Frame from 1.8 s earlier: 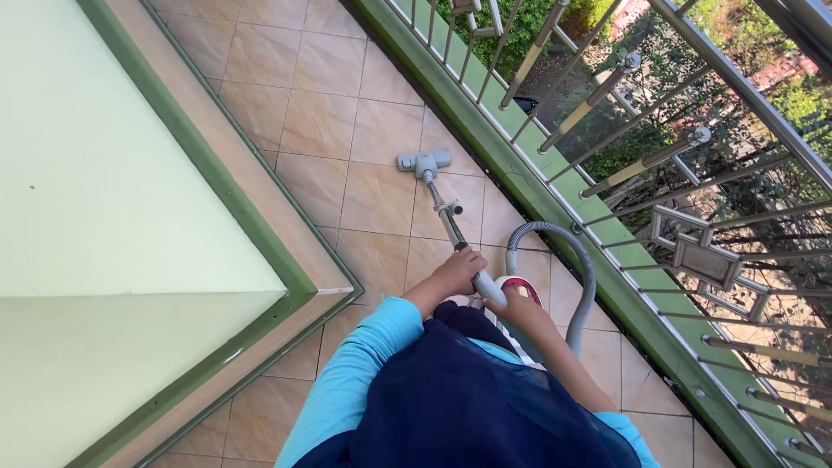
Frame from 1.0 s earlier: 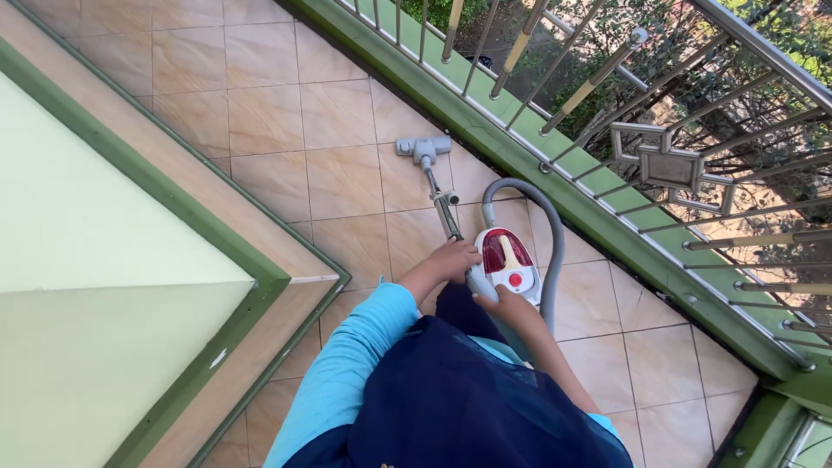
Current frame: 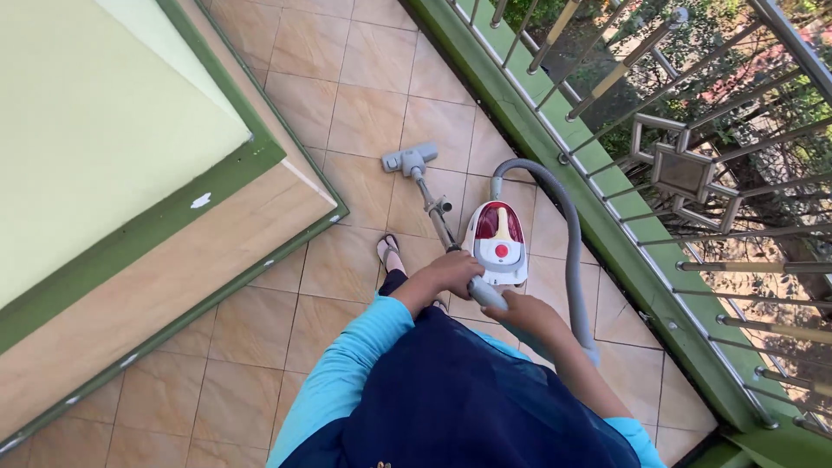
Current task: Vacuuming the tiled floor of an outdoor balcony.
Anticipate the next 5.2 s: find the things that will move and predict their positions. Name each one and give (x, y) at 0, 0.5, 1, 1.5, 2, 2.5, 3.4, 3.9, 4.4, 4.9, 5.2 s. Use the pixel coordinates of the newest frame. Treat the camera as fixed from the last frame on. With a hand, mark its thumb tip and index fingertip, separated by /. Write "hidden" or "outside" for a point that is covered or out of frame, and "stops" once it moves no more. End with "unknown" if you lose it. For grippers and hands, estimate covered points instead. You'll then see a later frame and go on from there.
grey vacuum wand with floor nozzle and hose: (437, 214) (394, 229) (364, 202) (324, 143) (312, 133) (355, 186) (396, 308) (301, 421) (285, 457) (395, 430) (447, 430)
left hand: (467, 298)/(476, 280) (440, 299)/(445, 285) (415, 271)/(419, 258) (375, 205)/(379, 193) (360, 193)/(365, 182) (422, 246)/(420, 231) (473, 374)/(471, 348) (396, 442)/(390, 423) (381, 460)/(379, 442) (473, 462)/(476, 439) outside/(519, 467)
right hand: (484, 312)/(501, 302) (454, 316)/(472, 305) (428, 284)/(450, 276) (378, 210)/(403, 205) (362, 202)/(387, 196) (427, 252)/(447, 242) (492, 389)/(505, 361) outside/(422, 443) outside outside outside

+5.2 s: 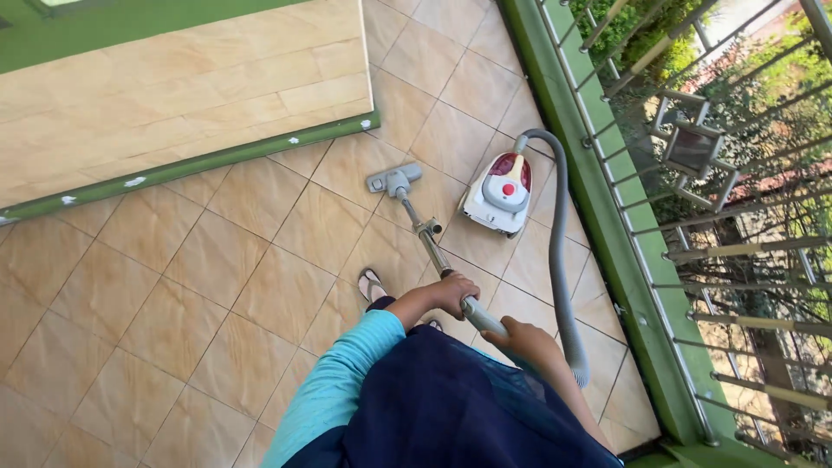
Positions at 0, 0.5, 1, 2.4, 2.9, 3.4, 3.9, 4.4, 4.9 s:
grey vacuum wand with floor nozzle and hose: (425, 234) (428, 236) (346, 228) (268, 211) (365, 224) (458, 195) (469, 148) (455, 78) (456, 50)
left hand: (462, 320)/(475, 302) (456, 310)/(466, 293) (405, 287)/(410, 269) (351, 242)/(353, 224) (434, 259)/(441, 238) (495, 246)/(506, 231) (492, 214)/(503, 202) (464, 152)/(478, 140) (455, 125)/(470, 110)
right hand: (485, 332)/(502, 330) (489, 344)/(510, 327) (434, 304)/(449, 284) (361, 245)/(381, 228) (468, 269)/(487, 252) (531, 272)/(553, 265) (520, 229)/(543, 227) (486, 146)/(510, 152) (468, 113)/(492, 119)

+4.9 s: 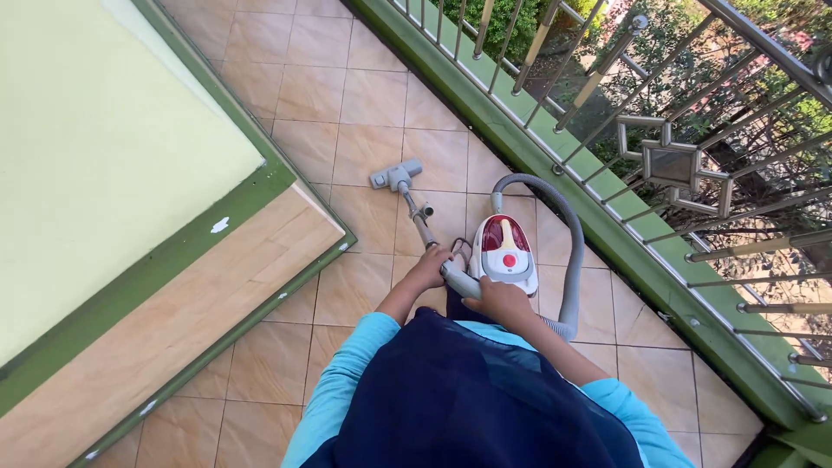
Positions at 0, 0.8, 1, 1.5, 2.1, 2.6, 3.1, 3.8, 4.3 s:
grey vacuum wand with floor nozzle and hose: (420, 221) (439, 220) (475, 234) (541, 223) (564, 260) (509, 203) (464, 139) (472, 124) (478, 134)
white and red vacuum canister: (504, 255) (571, 285) (587, 286) stops
left hand: (447, 277)/(454, 258) (472, 289)/(479, 264) (508, 302)/(519, 282) (558, 275)/(569, 266) (602, 318)/(609, 298) (550, 269)/(559, 253) (491, 193)/(499, 180) (510, 177)/(509, 163) (521, 196)/(521, 182)
right hand: (465, 302)/(489, 291) (495, 311)/(517, 300) (539, 325)/(562, 317) (598, 303)/(617, 299) (668, 339)/(672, 319) (589, 285)/(579, 255) (524, 211)/(535, 208) (534, 201)/(545, 204) (550, 212)/(562, 213)

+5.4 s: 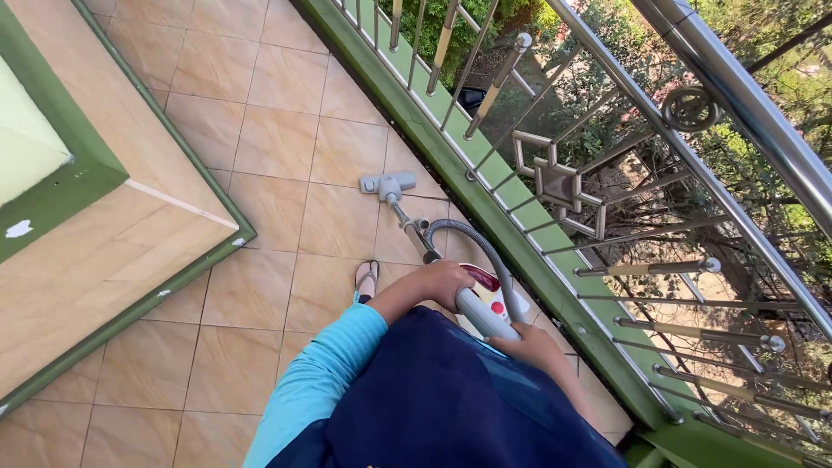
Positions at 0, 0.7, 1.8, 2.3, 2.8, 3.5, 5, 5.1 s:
grey vacuum wand with floor nozzle and hose: (413, 233) (449, 271) (433, 280) (425, 269) (415, 283) (364, 352) outside outside
left hand: (459, 312)/(466, 296) (479, 351)/(490, 340) (465, 356)/(481, 344) (448, 339)/(461, 329) (445, 353)/(457, 340) (406, 421)/(417, 405) outside outside
right hand: (491, 342)/(507, 336) (518, 394)/(527, 386) (509, 399)/(518, 387) (486, 393)/(498, 371) (488, 405)/(495, 377) outside/(464, 444) outside outside

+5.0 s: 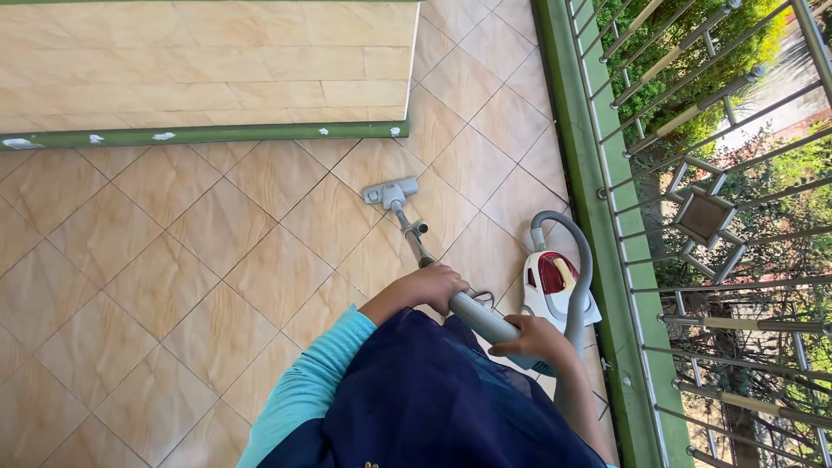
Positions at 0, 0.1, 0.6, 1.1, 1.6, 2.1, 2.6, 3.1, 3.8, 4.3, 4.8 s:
grey vacuum wand with floor nozzle and hose: (412, 235) (411, 235) (401, 213) (453, 242) (479, 233) (489, 228) (519, 191) (572, 185) (548, 152) (526, 88) (516, 47)
left hand: (443, 313)/(460, 298) (443, 311)/(457, 296) (430, 280)/(444, 262) (479, 326)/(496, 310) (475, 314)/(494, 304) (483, 315)/(502, 307) (514, 270)/(530, 265) (549, 254)/(567, 253) (557, 229)/(571, 221) (533, 160)/(544, 154) (524, 116)/(535, 113)
right hand: (494, 354)/(504, 326) (491, 352)/(500, 326) (456, 323)/(470, 306) (511, 377)/(526, 361) (495, 360)/(514, 354) (508, 359)/(528, 349) (542, 304)/(557, 303) (589, 284)/(600, 282) (611, 254)/(613, 243) (581, 169)/(586, 166) (560, 124)/(567, 126)

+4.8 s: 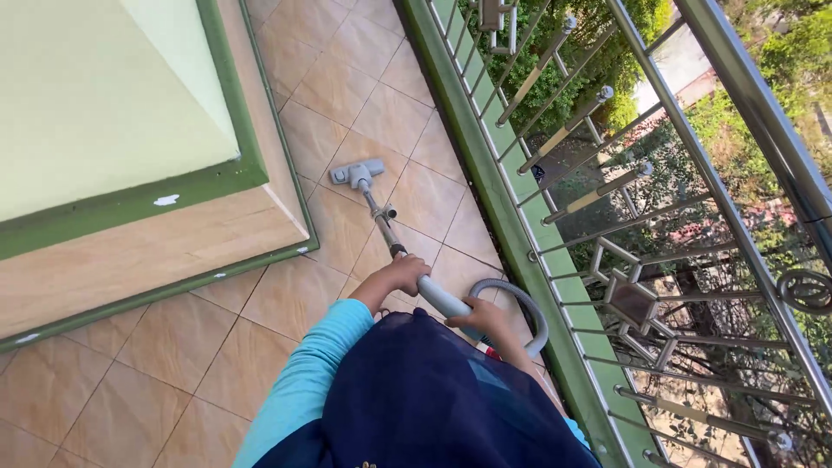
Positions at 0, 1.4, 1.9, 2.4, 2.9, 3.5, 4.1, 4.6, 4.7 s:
grey vacuum wand with floor nozzle and hose: (383, 222) (459, 254) (484, 317) (491, 355) (462, 392) (357, 467) outside outside outside
left hand: (414, 291)/(426, 281) (459, 327)/(476, 327) (486, 396)/(504, 395) (487, 442)/(502, 423) outside/(464, 467) outside outside outside outside
right hand: (448, 326)/(461, 307) (488, 380)/(506, 371) (524, 461)/(538, 448) outside outside outside outside outside outside

